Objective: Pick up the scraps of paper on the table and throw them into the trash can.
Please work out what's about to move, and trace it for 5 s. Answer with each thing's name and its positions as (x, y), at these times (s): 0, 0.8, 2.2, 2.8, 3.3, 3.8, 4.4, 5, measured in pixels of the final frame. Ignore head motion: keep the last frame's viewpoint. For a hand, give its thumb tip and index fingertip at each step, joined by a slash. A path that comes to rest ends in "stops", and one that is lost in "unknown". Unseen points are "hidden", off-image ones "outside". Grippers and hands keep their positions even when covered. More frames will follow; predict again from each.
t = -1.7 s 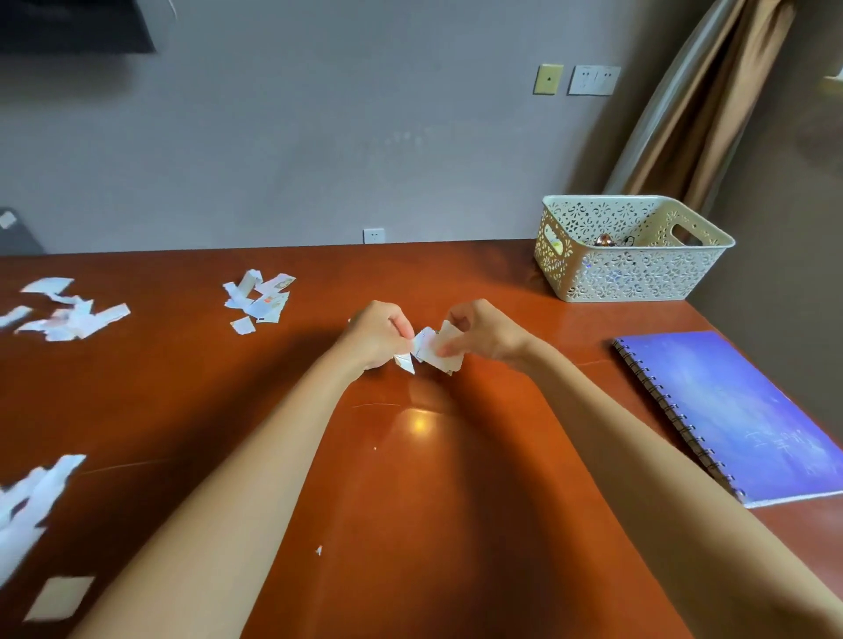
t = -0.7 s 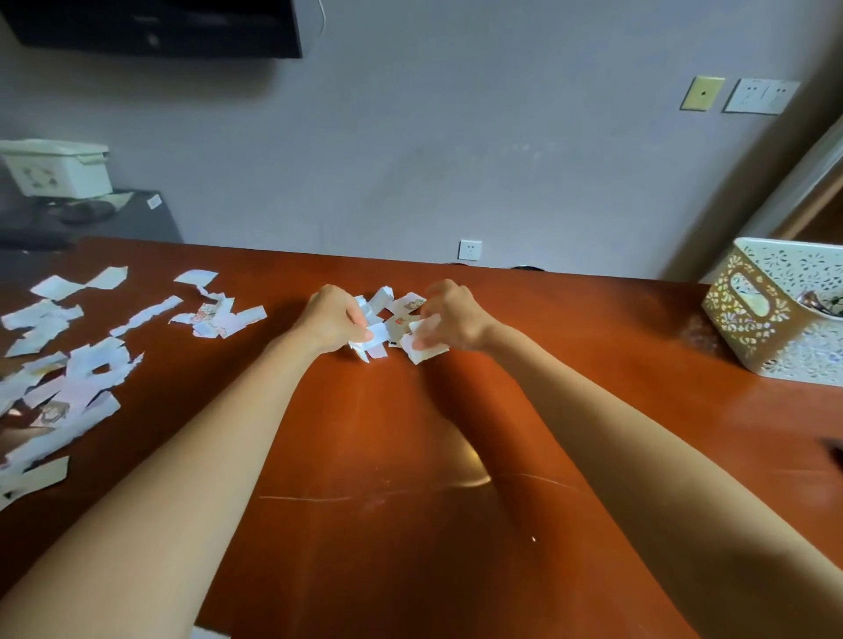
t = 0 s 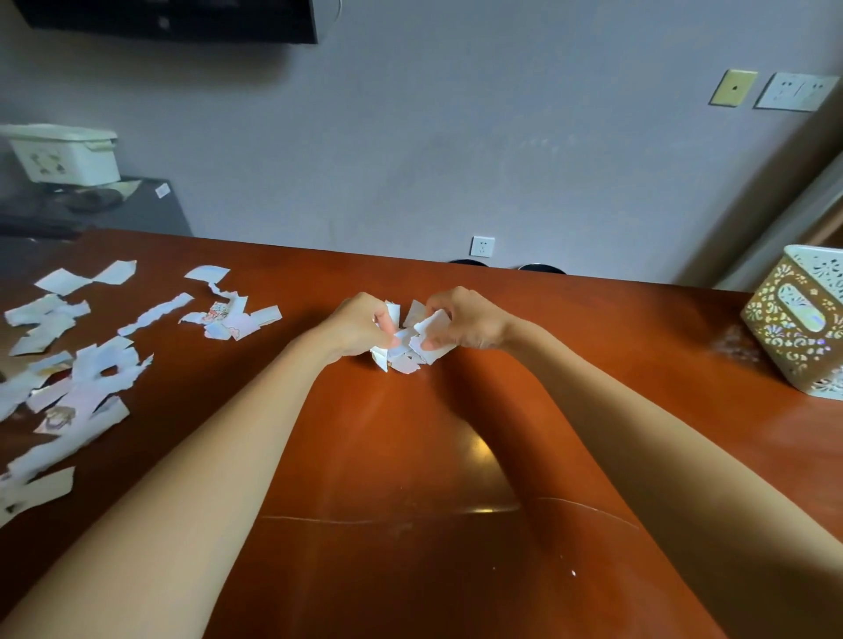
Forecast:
bunch of white paper scraps: (387, 343) (558, 415) outside outside outside hidden hidden hidden
bunch of white paper scraps: (429, 336) (638, 428) outside outside outside hidden hidden hidden
left hand: (393, 341)/(392, 340) (583, 439)/(578, 434) outside outside outside outside outside (136, 608)/(119, 586)
right hand: (423, 348)/(434, 335) (683, 454)/(701, 471) outside outside outside outside outside (218, 620)/outside

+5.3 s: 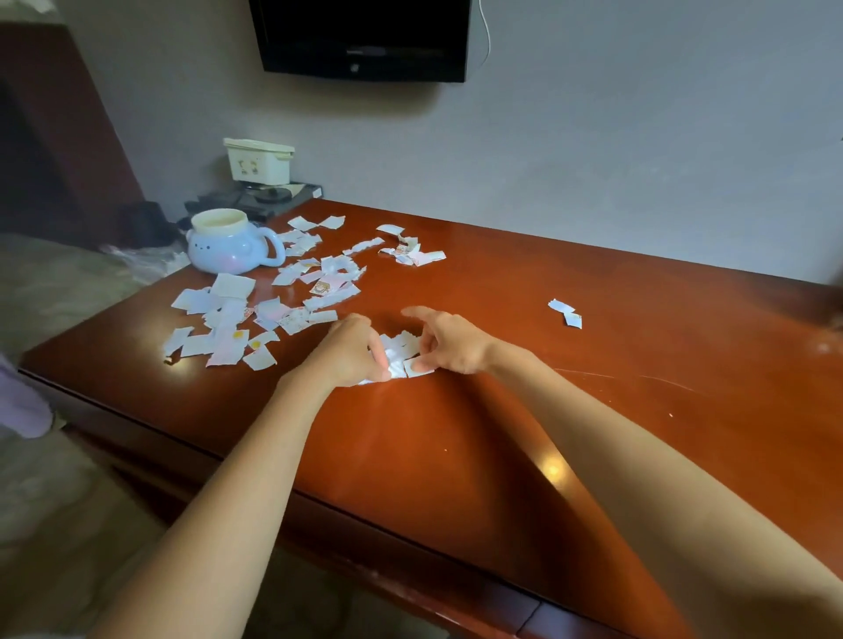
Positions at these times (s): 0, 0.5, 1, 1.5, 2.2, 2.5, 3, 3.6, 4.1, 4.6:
wad of torn paper scraps: (402, 354) (404, 353) (423, 334) (432, 328) (542, 307) (534, 302) (524, 298) (429, 262) (421, 257) (437, 266)
left hand: (385, 366)/(386, 363) (395, 361)/(397, 346) (410, 339)/(403, 302) (408, 318)/(406, 301) (532, 300)/(526, 301) (520, 295)/(515, 295) (512, 290)/(507, 288) (416, 261)/(409, 256) (412, 266)/(409, 264) (427, 278)/(426, 270)
right hand: (414, 366)/(401, 312) (414, 360)/(417, 355) (436, 359)/(435, 346) (450, 356)/(460, 358) (557, 327)/(566, 317) (559, 323)/(565, 318) (546, 320)/(549, 311) (453, 273)/(451, 263) (427, 270)/(433, 263) (447, 288)/(454, 274)

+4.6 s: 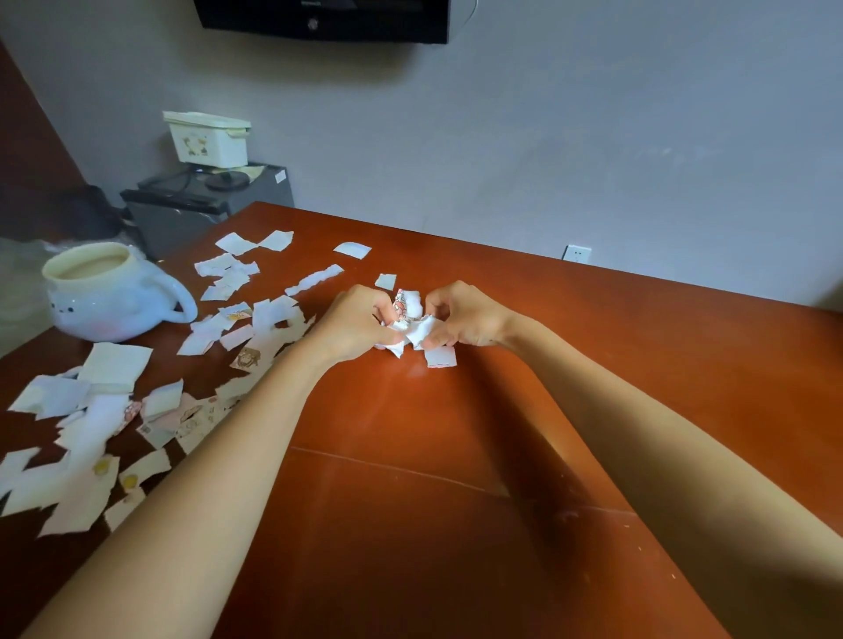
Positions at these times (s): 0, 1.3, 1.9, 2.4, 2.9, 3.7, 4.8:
wad of torn paper scraps: (411, 324) (456, 394) (475, 404) (719, 468) hidden outside outside
left hand: (398, 337)/(396, 328) (439, 399)/(426, 366) (464, 406)/(451, 405) (669, 441)/(661, 445) unknown
right hand: (426, 348)/(435, 334) (466, 404)/(471, 373) (467, 413)/(477, 407) (703, 443)/(700, 453) unknown

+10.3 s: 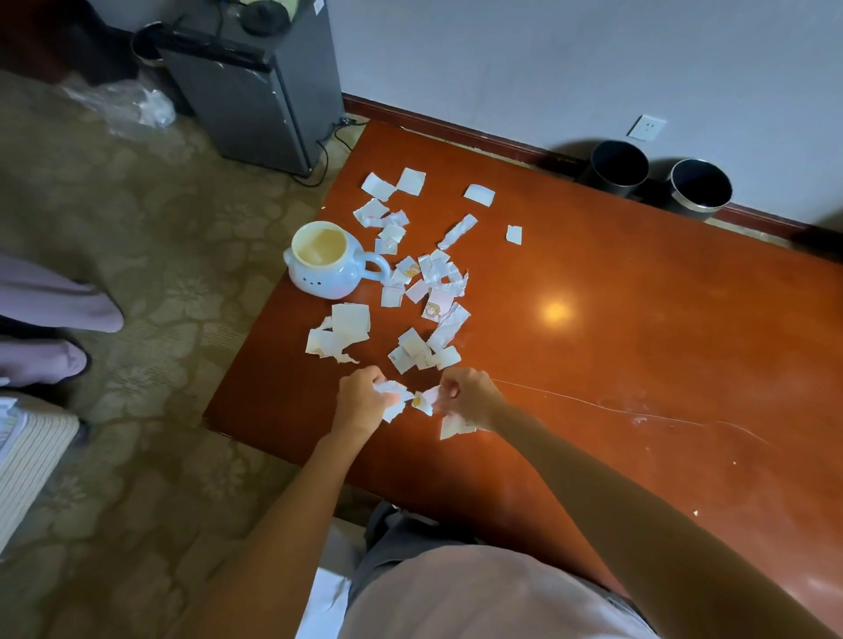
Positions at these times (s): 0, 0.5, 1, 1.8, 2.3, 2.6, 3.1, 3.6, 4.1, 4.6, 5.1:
handful of paper scraps: (393, 398) (374, 410) (384, 411) (398, 403) (405, 403) (407, 404) (513, 382) outside outside outside outside
few stained paper scraps: (435, 406) (431, 412) (423, 412) (441, 394) (438, 420) (432, 422) (570, 400) outside outside outside outside
left hand: (393, 388)/(380, 378) (372, 404)/(351, 383) (383, 400)/(364, 380) (399, 392)/(384, 383) (409, 388)/(394, 379) (418, 389)/(396, 379) (543, 375)/(531, 372) outside outside outside outside
right hand: (438, 406)/(446, 400) (420, 393)/(426, 375) (413, 400)/(422, 368) (439, 387)/(444, 391) (439, 419)/(445, 421) (444, 420)/(438, 427) (587, 418)/(599, 428) outside outside outside outside

